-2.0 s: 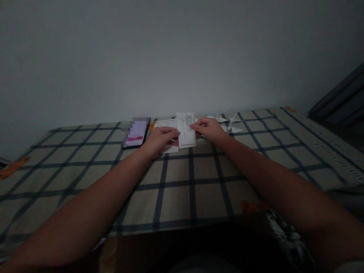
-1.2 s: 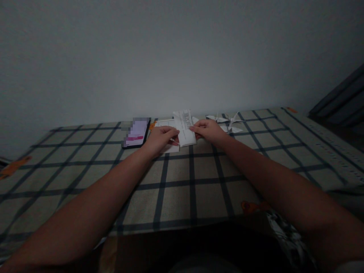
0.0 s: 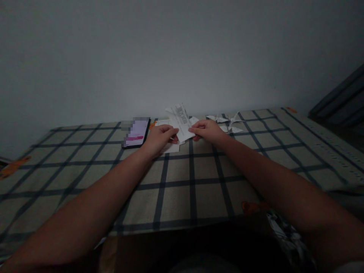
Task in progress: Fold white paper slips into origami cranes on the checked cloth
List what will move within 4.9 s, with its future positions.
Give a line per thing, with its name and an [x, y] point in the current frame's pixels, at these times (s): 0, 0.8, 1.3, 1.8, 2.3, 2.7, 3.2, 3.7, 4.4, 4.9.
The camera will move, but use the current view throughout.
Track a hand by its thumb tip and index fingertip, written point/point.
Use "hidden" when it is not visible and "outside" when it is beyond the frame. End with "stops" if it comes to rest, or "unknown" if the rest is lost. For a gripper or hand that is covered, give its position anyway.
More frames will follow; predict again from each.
white printed paper slip: [181, 124] [175, 129] [179, 135] [174, 129] [180, 132] [183, 133] [182, 132] [182, 131] [186, 137] [185, 140]
left hand: [181, 130]/[177, 136] [181, 130]/[180, 128] [184, 130]/[183, 128] [177, 125]/[176, 126] [181, 127]/[180, 126] [183, 130]/[182, 132] [182, 129]/[181, 131] [180, 126]/[179, 129] [185, 133]/[183, 135] [184, 132]/[182, 131]
right hand: [188, 130]/[191, 132] [187, 135]/[190, 139] [185, 137]/[192, 143] [185, 137]/[194, 146] [187, 130]/[189, 134] [190, 130]/[193, 132] [189, 127]/[188, 129] [189, 125]/[191, 127] [188, 129]/[189, 130] [188, 133]/[187, 134]

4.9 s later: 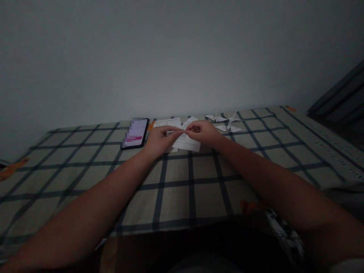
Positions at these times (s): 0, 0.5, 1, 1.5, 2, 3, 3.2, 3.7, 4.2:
white printed paper slip: [184, 140] [179, 134] [182, 140] [186, 133] [185, 139] [184, 132] [186, 137] [181, 123] [187, 128]
left hand: [182, 132]/[181, 131] [176, 126]/[175, 125] [181, 135]/[181, 134] [169, 124]/[169, 124] [182, 133]/[182, 132] [177, 130]/[176, 131] [183, 134]/[182, 135] [179, 133]/[179, 131] [185, 135]/[183, 139]
right hand: [186, 133]/[186, 134] [192, 122]/[192, 124] [185, 134]/[184, 135] [191, 125]/[190, 127] [188, 133]/[187, 133] [191, 125]/[192, 124] [189, 128]/[188, 123] [186, 135]/[185, 132] [187, 129]/[188, 122]

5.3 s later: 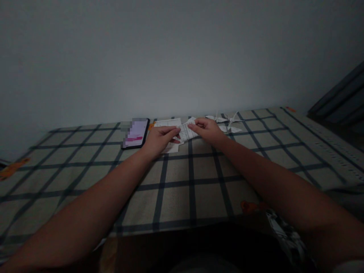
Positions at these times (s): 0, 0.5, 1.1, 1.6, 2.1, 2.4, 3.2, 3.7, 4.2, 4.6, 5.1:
white printed paper slip: [187, 131] [187, 133] [183, 124] [181, 128] [182, 129] [181, 130] [183, 130] [178, 126] [181, 130] [182, 131] [180, 127]
left hand: [182, 130]/[183, 131] [184, 134]/[182, 138] [181, 129]/[179, 133] [185, 137]/[182, 141] [185, 137]/[180, 144] [184, 138]/[180, 143] [186, 137]/[182, 144] [184, 134]/[180, 142] [185, 137]/[180, 144] [185, 138]/[180, 145] [185, 136]/[182, 142]
right hand: [187, 125]/[194, 131] [188, 127]/[191, 131] [184, 132]/[188, 137] [185, 138]/[191, 143] [185, 133]/[190, 137] [186, 130]/[190, 136] [188, 123]/[190, 130] [186, 133]/[192, 140] [186, 132]/[193, 133] [186, 128]/[190, 129] [188, 130]/[186, 123]

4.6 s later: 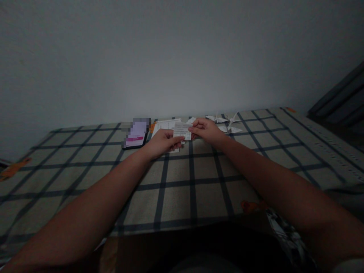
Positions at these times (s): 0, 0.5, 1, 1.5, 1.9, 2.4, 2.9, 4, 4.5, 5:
white printed paper slip: [183, 131] [181, 127] [183, 128] [181, 127] [184, 128] [185, 132] [184, 132] [184, 131] [182, 126] [177, 124]
left hand: [186, 139]/[181, 145] [186, 136]/[183, 142] [183, 132]/[180, 138] [184, 132]/[179, 137] [183, 137]/[183, 133] [178, 137]/[179, 135] [177, 124]/[173, 126] [180, 129]/[178, 121] [178, 127]/[178, 123] [176, 130]/[179, 124]
right hand: [187, 128]/[191, 130] [189, 130]/[187, 123] [190, 129]/[186, 120] [186, 135]/[184, 123] [192, 122]/[189, 117] [192, 125]/[191, 124] [187, 132]/[193, 131] [191, 124]/[189, 124] [196, 120]/[198, 119] [191, 128]/[190, 126]

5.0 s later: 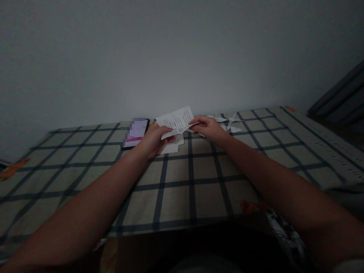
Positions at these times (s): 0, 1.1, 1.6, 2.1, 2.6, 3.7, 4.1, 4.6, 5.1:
white printed paper slip: [176, 124] [181, 121] [180, 121] [184, 123] [184, 127] [184, 128] [185, 131] [188, 141] [182, 143]
left hand: [175, 130]/[178, 124] [181, 130]/[179, 120] [180, 128]/[177, 122] [177, 125]/[174, 123] [179, 129]/[177, 130] [176, 129]/[174, 115] [176, 130]/[174, 114] [183, 135]/[179, 115] [181, 134]/[178, 116]
right hand: [190, 127]/[189, 126] [191, 123]/[195, 109] [190, 121]/[194, 126] [190, 122]/[190, 123] [187, 128]/[190, 130] [187, 132]/[186, 118] [191, 125]/[184, 122] [185, 136]/[184, 130] [185, 136]/[186, 132]

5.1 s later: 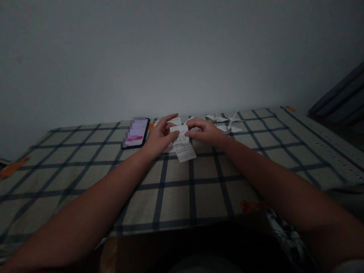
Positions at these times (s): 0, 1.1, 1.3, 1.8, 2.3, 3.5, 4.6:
white printed paper slip: [183, 143] [176, 144] [176, 144] [177, 144] [186, 143] [187, 131] [189, 136]
left hand: [181, 133]/[178, 115] [182, 129]/[180, 122] [182, 130]/[180, 123] [182, 130]/[182, 125] [184, 133]/[184, 122] [182, 130]/[180, 121] [184, 131]/[179, 126]
right hand: [186, 136]/[186, 132] [189, 137]/[182, 133] [188, 140]/[182, 133] [186, 140]/[181, 135] [187, 133]/[188, 135] [190, 125]/[192, 117] [189, 126]/[188, 125]

